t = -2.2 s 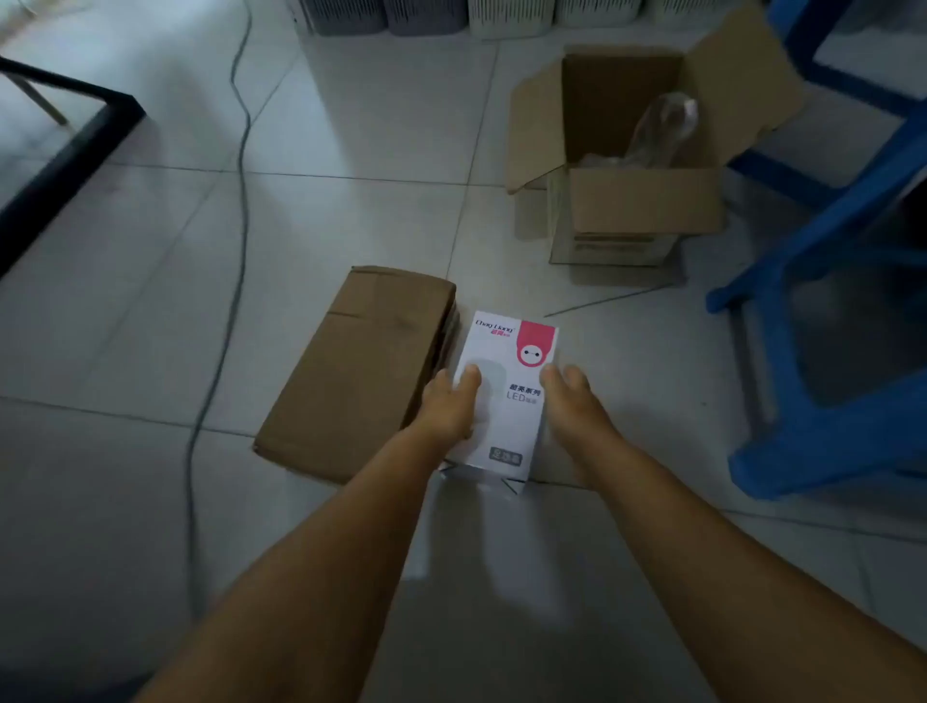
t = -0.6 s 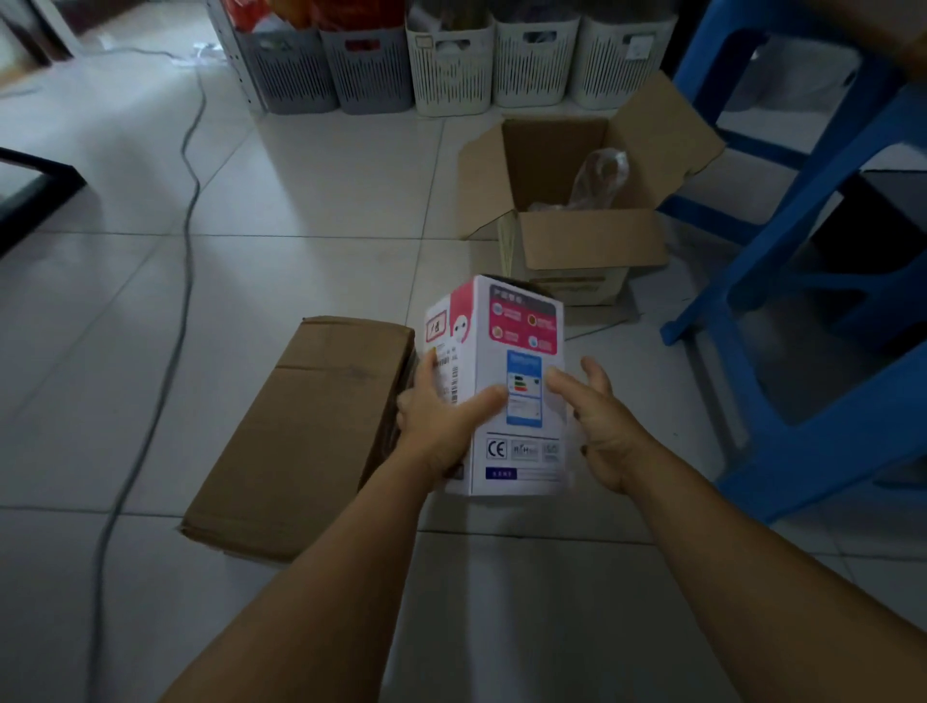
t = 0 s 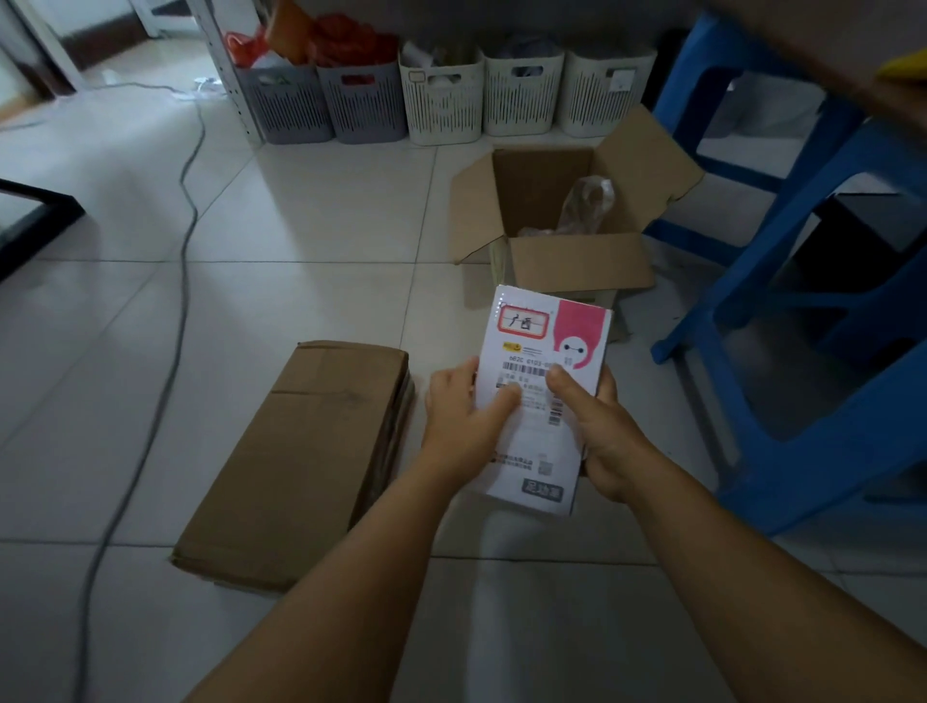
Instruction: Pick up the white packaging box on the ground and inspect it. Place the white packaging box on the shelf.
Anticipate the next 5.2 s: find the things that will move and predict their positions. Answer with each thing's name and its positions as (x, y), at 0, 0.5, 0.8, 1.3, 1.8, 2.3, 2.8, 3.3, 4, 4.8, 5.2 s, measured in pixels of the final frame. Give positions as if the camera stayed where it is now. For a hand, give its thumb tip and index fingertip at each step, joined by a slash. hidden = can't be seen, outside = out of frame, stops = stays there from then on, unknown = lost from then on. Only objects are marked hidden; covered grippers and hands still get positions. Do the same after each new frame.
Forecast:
white and pink packaging box: (537, 399) (536, 403) (533, 368) (516, 355) (515, 353) (504, 345) (503, 341) (499, 342) (493, 346) outside hidden
left hand: (520, 385)/(499, 364) (500, 398)/(479, 368) (494, 370)/(465, 336) (483, 358)/(453, 327) (481, 360)/(453, 329) (468, 354)/(442, 327) (467, 352)/(441, 324) (466, 351)/(439, 324) (465, 346)/(440, 334) outside/(488, 108) unknown
right hand: (543, 373)/(565, 355) (593, 356)/(552, 381) (586, 310)/(562, 306) (497, 373)/(496, 311) (521, 367)/(525, 314) (506, 390)/(503, 344) (491, 402)/(488, 351) (527, 385)/(520, 347) (555, 349)/(567, 299) outside unknown

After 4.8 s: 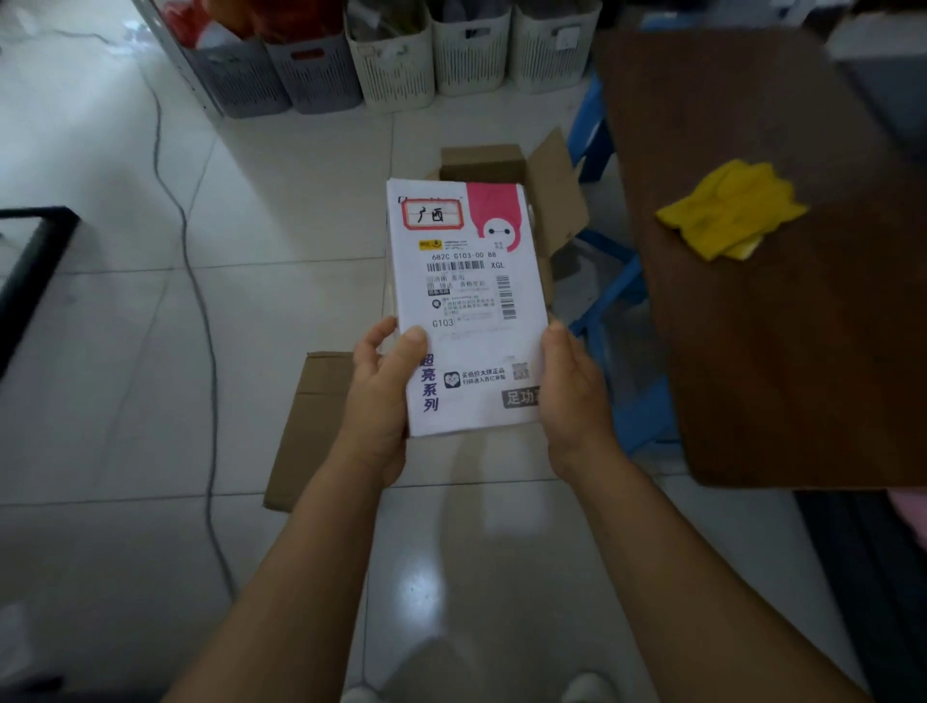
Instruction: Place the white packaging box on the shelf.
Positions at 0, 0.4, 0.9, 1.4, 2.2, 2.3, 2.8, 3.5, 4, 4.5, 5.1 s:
white and pink packaging box: (468, 306) (736, 12) hidden hidden hidden hidden hidden hidden hidden hidden hidden
left hand: (429, 338)/(408, 326) outside/(573, 65) unknown
right hand: (549, 324)/(512, 336) outside unknown

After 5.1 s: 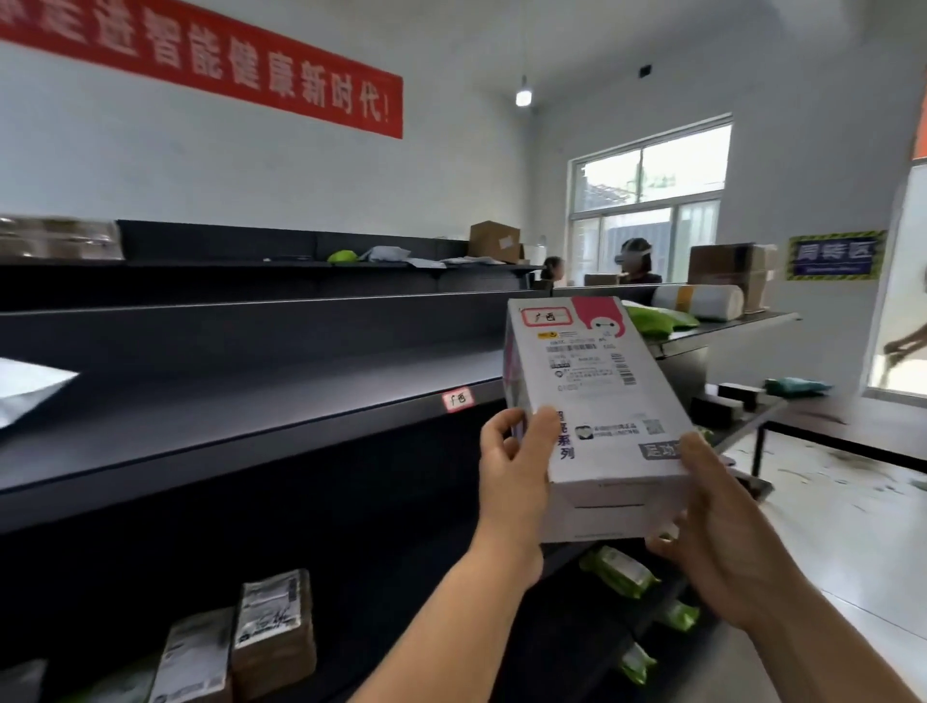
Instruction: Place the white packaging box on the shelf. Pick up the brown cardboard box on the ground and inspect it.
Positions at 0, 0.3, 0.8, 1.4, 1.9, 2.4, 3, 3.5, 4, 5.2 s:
white and pink packaging box: (595, 416) (584, 371) (449, 303) (441, 331) (461, 329) hidden hidden hidden hidden hidden
left hand: (556, 413)/(536, 409) (578, 367)/(537, 365) (452, 311)/(422, 288) (426, 328)/(392, 320) (301, 293)/(248, 293) outside unknown
right hand: (678, 431)/(646, 422) (648, 382)/(622, 378) (489, 273)/(462, 289) (452, 279)/(442, 316) (372, 238)/(367, 232) outside unknown

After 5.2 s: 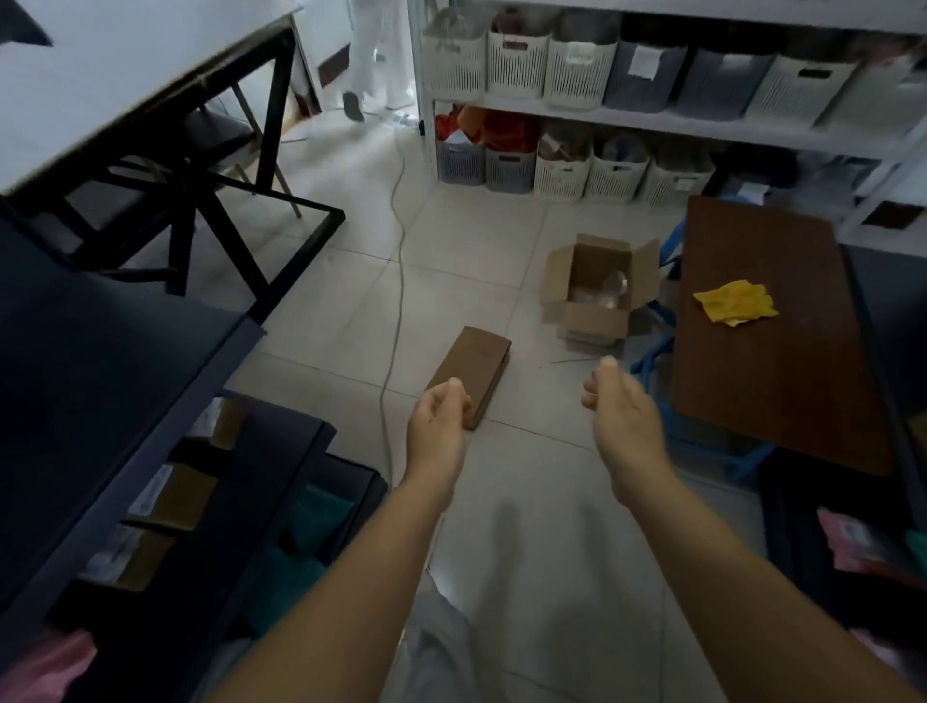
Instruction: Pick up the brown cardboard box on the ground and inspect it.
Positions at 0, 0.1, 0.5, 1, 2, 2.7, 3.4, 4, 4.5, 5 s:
closed brown cardboard box: (472, 373) (472, 373) (472, 373) (472, 373) (496, 377) (510, 384) (492, 366) (483, 343) stops
left hand: (454, 386)/(469, 397) (435, 350)/(450, 360) (423, 330)/(427, 337) (438, 379)/(422, 381) (475, 386)/(477, 386) (480, 370)/(496, 379) (468, 379)/(477, 387) (467, 370)/(453, 361) stops
right hand: (609, 359)/(583, 380) (577, 326)/(557, 348) (516, 324)/(508, 339) (497, 366)/(495, 374) (499, 386)/(521, 390) (490, 387)/(526, 368) (511, 388)/(505, 370) (488, 380)/(494, 355) (478, 389)/(481, 364) (475, 392)/(476, 368)

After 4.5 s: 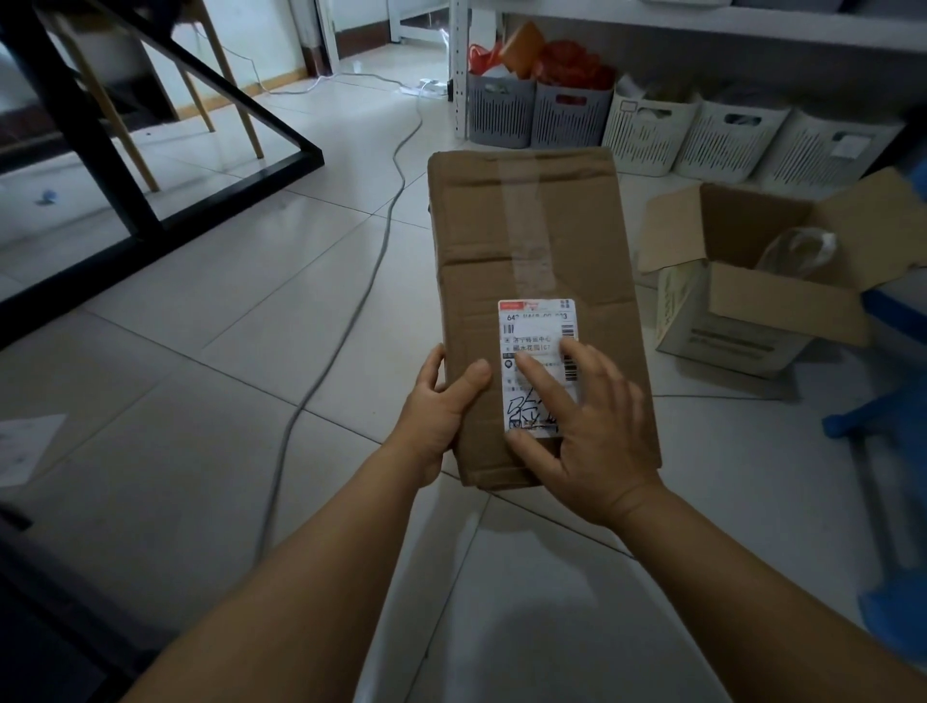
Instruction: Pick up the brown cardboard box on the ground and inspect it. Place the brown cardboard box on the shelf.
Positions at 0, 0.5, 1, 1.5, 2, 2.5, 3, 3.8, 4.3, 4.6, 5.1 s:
closed brown cardboard box: (539, 316) (539, 314) (537, 315) (530, 313) (514, 309) (518, 318) (566, 289) hidden hidden hidden hidden
left hand: (486, 364)/(462, 343) (485, 363)/(462, 342) (485, 362)/(464, 342) (479, 360)/(458, 342) (469, 358)/(445, 340) (481, 353)/(448, 345) (506, 335)/(473, 314) unknown
right hand: (513, 425)/(527, 351) (502, 435)/(511, 364) (505, 436)/(515, 368) (513, 432)/(522, 367) (530, 422)/(542, 361) (562, 374)/(601, 319) (648, 343)/(619, 349) unknown

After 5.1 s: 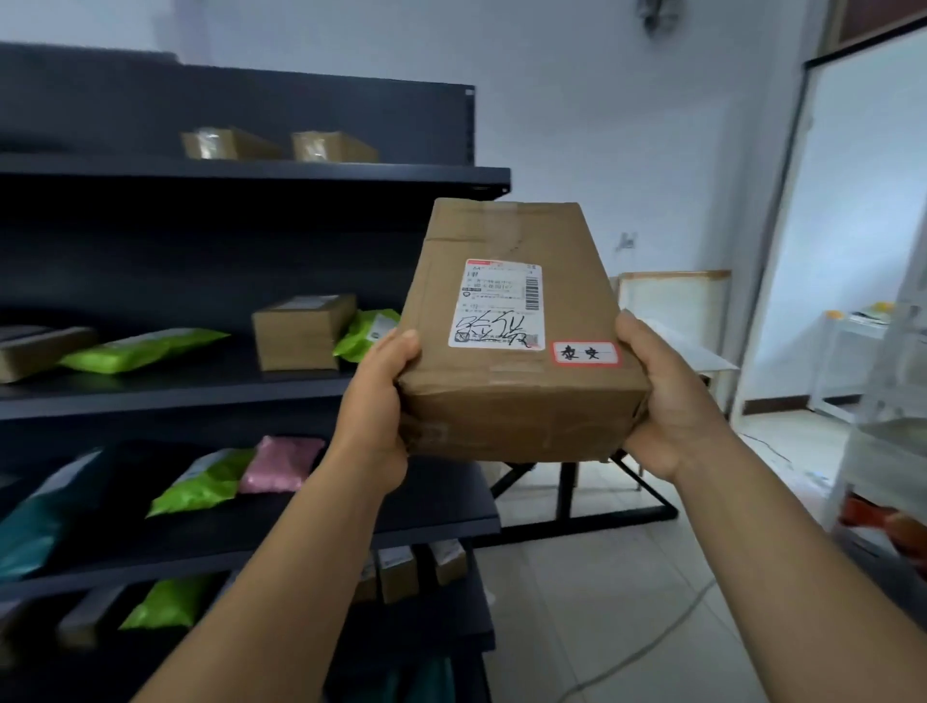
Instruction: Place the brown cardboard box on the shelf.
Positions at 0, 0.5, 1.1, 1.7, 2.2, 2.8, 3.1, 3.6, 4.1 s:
closed brown cardboard box: (519, 333) (224, 302) outside outside outside outside outside outside outside
left hand: (416, 339)/(430, 331) (53, 332)/(84, 337) outside outside outside outside outside outside outside
right hand: (613, 311)/(568, 315) (327, 296)/(299, 282) outside outside outside outside outside outside outside

